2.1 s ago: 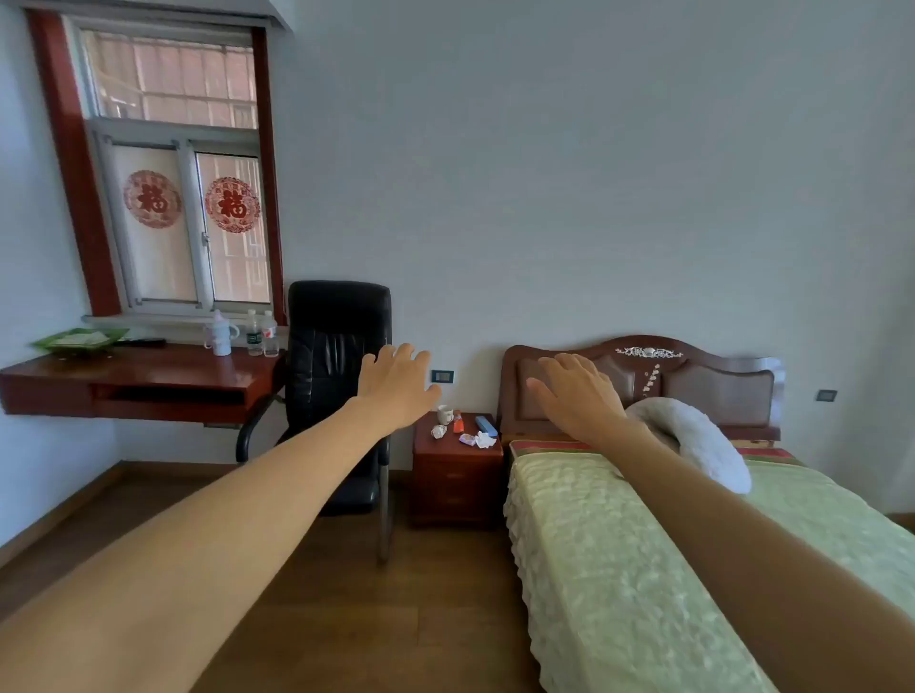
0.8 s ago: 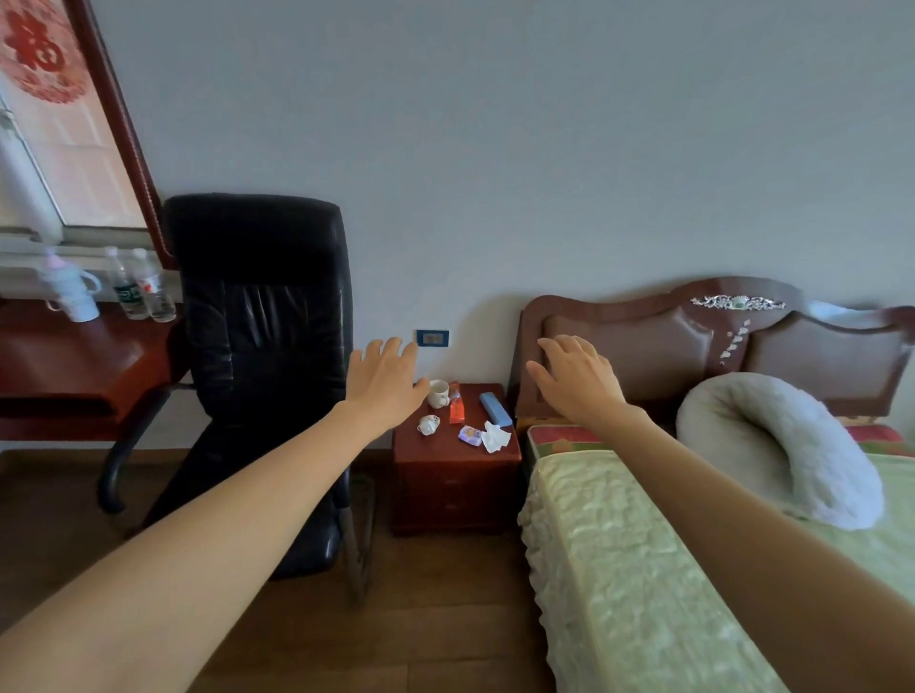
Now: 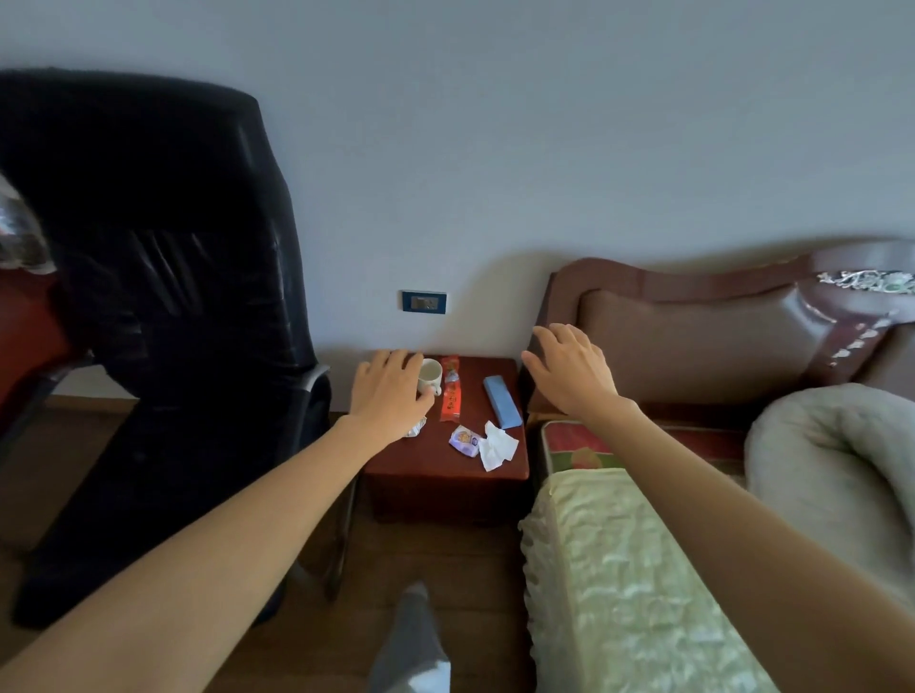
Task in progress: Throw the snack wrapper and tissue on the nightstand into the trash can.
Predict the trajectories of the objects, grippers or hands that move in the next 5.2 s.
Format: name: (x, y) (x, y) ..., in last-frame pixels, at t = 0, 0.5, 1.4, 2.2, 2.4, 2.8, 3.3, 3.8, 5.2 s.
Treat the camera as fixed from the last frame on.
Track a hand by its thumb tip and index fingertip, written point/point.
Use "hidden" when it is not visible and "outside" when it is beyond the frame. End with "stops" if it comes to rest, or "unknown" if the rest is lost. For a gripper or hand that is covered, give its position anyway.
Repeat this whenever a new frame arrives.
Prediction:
red snack wrapper: (450, 391) (450, 391) (450, 391) (450, 381) (463, 383) (476, 383) (493, 347) (532, 388) hidden
crumpled white tissue: (497, 446) (497, 446) (490, 445) (498, 433) (501, 439) (514, 419) (542, 392) (581, 461) hidden
left hand: (425, 383)/(417, 355) (438, 373)/(433, 357) (458, 424)/(449, 411) (464, 413)/(448, 389) (463, 411)/(453, 390) (464, 400)/(465, 394) (471, 361)/(473, 352) (499, 388)/(509, 379) unknown
right hand: (528, 349)/(539, 327) (510, 344)/(521, 329) (491, 441)/(495, 424) (500, 417)/(499, 421) (505, 431)/(501, 422) (516, 410)/(514, 401) (544, 384)/(545, 374) (573, 449)/(586, 435) unknown

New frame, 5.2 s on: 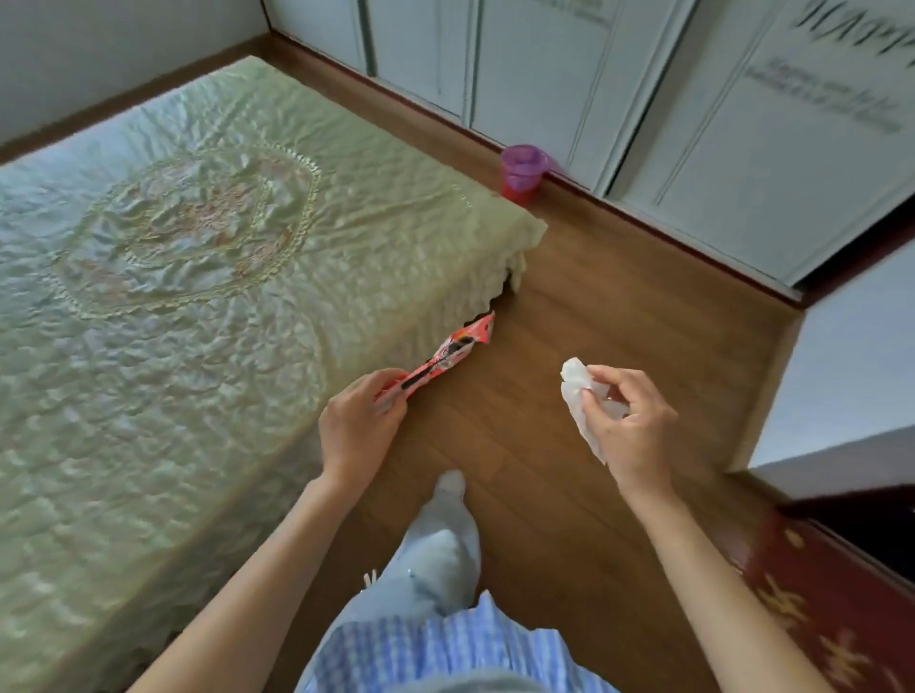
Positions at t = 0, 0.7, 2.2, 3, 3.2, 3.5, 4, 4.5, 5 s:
red snack wrapper: (440, 359) (553, 202) (575, 60) (527, 113) (520, 135) (519, 168) (510, 175) stops
crumpled white tissue: (586, 402) (684, 257) (638, 53) (572, 98) (560, 119) (550, 146) (543, 160) (530, 171) (522, 171)
left hand: (402, 395)/(409, 379) (533, 198)/(537, 190) (583, 32)/(580, 28) (532, 81)/(530, 80) (522, 105)/(521, 105) (518, 142)/(516, 142) (512, 145)/(511, 145) (511, 132)/(504, 137) (499, 89)/(490, 89)
right hand: (587, 391)/(588, 371) (695, 213)/(697, 204) (649, 11)/(647, 6) (575, 63)/(570, 60) (561, 87)/(557, 83) (549, 117)/(545, 114) (542, 133)/(538, 132) (530, 143)/(528, 143) (518, 79)/(514, 81)

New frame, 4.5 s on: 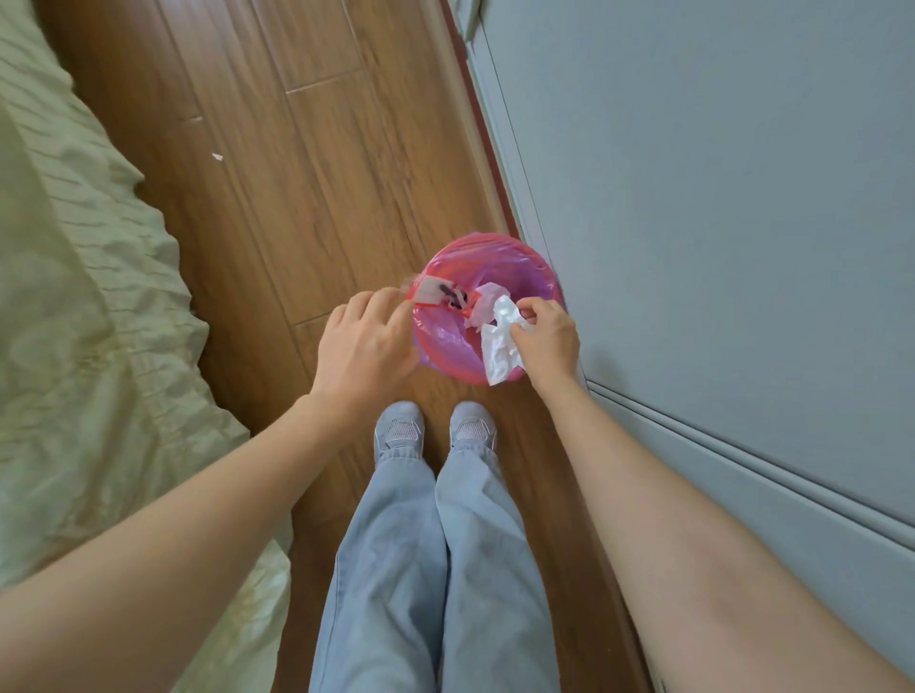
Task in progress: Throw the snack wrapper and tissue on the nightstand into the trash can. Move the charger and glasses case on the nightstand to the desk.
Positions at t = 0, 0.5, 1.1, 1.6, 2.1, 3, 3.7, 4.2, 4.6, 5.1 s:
crumpled white tissue: (502, 339) (485, 323) (485, 323) (485, 323) hidden hidden hidden hidden hidden hidden
left hand: (413, 340)/(402, 310) (226, 362)/(194, 303) unknown
right hand: (515, 326)/(518, 311) (457, 300)/(467, 251) unknown

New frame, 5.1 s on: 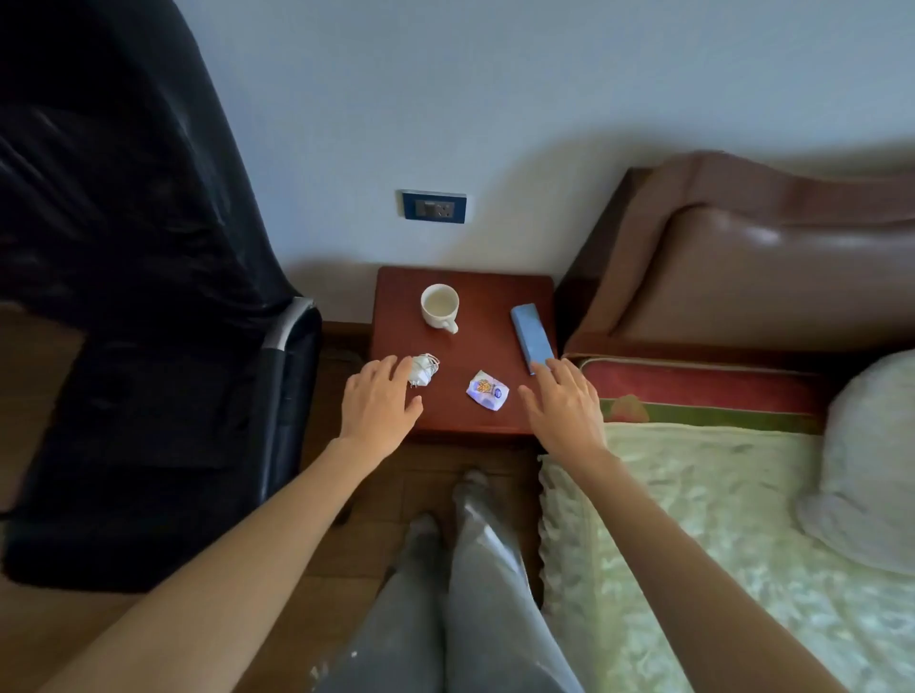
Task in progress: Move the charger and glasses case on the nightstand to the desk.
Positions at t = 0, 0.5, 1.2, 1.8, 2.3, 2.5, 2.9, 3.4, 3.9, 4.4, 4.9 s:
white charger with coiled cable: (422, 369) (422, 369) (428, 368) (427, 373) (376, 385) (320, 441) outside outside outside outside outside
blue glasses case: (532, 336) (532, 336) (532, 336) (527, 331) (463, 338) (409, 369) (264, 570) outside outside outside outside
left hand: (420, 393)/(406, 355) (434, 373)/(414, 342) (433, 380)/(424, 357) (433, 384)/(425, 365) (390, 394)/(374, 375) (338, 448)/(311, 429) outside outside outside outside outside
right hand: (528, 392)/(539, 373) (514, 374)/(517, 362) (528, 344)/(535, 330) (521, 351)/(542, 320) (472, 367)/(477, 325) (431, 396)/(420, 348) (310, 595)/(271, 533) outside outside outside outside

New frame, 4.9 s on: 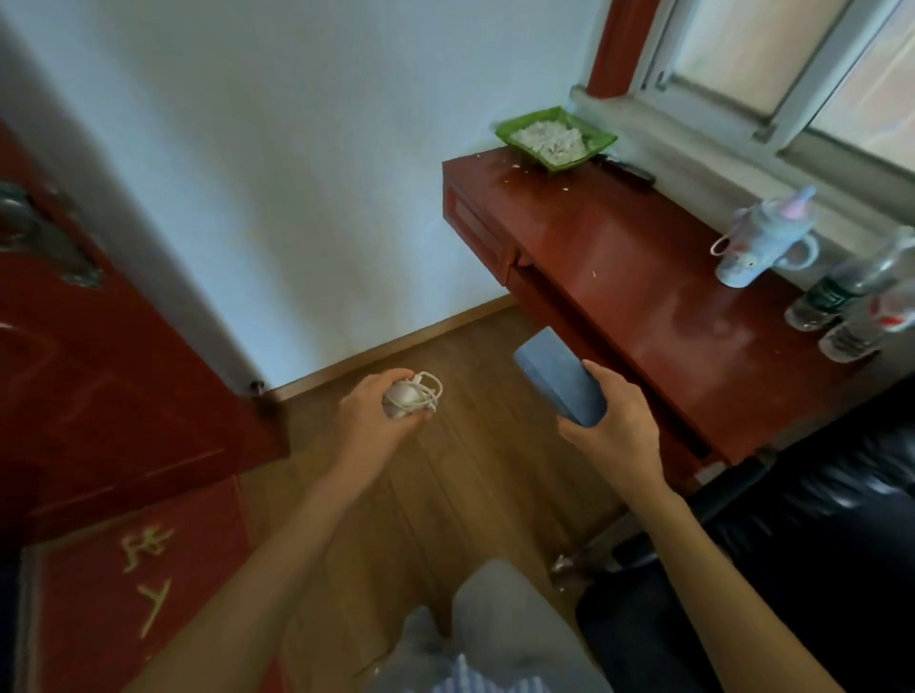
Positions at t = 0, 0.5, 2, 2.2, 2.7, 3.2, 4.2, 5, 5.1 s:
white charger with coiled cable: (409, 396) (483, 267) (607, 185) (608, 187) (605, 192) stops
blue glasses case: (562, 377) (595, 279) (648, 203) (648, 203) (647, 199) (653, 199) stops
left hand: (430, 416)/(414, 379) (497, 276)/(489, 251) (609, 188)/(611, 177) (609, 190)/(611, 179) (601, 197)/(607, 178) (569, 221)/(581, 203) (565, 227)/(572, 214) (571, 223)/(578, 219) (575, 228)/(583, 229)
right hand: (557, 420)/(589, 360) (587, 306)/(616, 269) (631, 214)/(664, 206) (632, 213)/(665, 206) (634, 209)/(664, 200) (645, 215)/(667, 202) (651, 205)/(669, 200) (619, 273)/(633, 296) (615, 290)/(632, 309)

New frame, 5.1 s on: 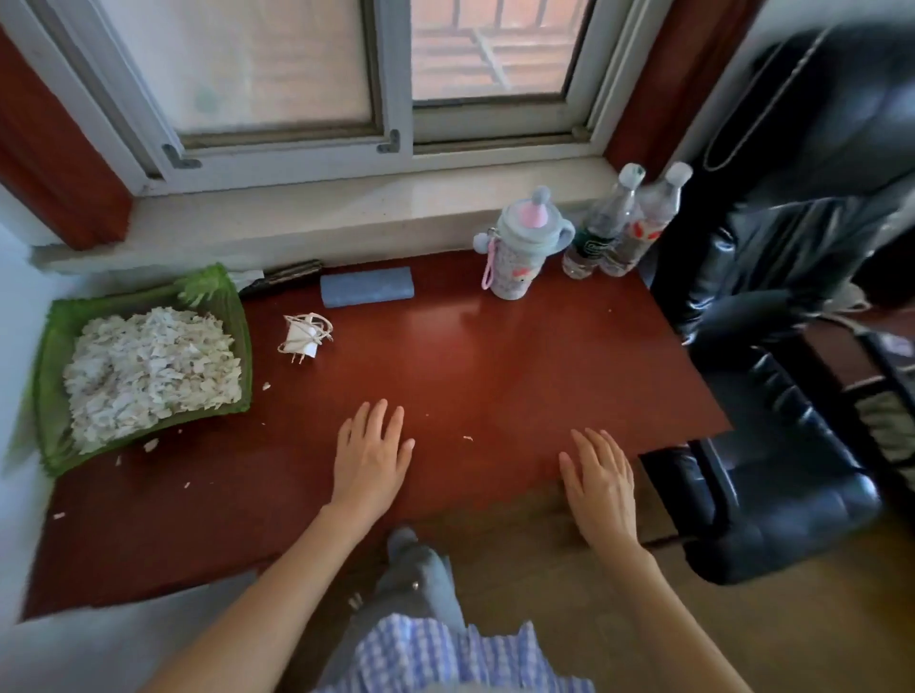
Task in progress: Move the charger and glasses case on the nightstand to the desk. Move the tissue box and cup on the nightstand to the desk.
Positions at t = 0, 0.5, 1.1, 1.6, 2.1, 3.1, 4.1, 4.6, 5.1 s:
left hand: (408, 438)/(394, 415) (681, 592)/(674, 543) outside outside outside outside (904, 338)/(882, 322) (889, 347)/(880, 339) (882, 341)/(875, 334)
right hand: (565, 454)/(575, 437) outside/(858, 692) outside outside outside outside outside outside (900, 317)/(887, 307)

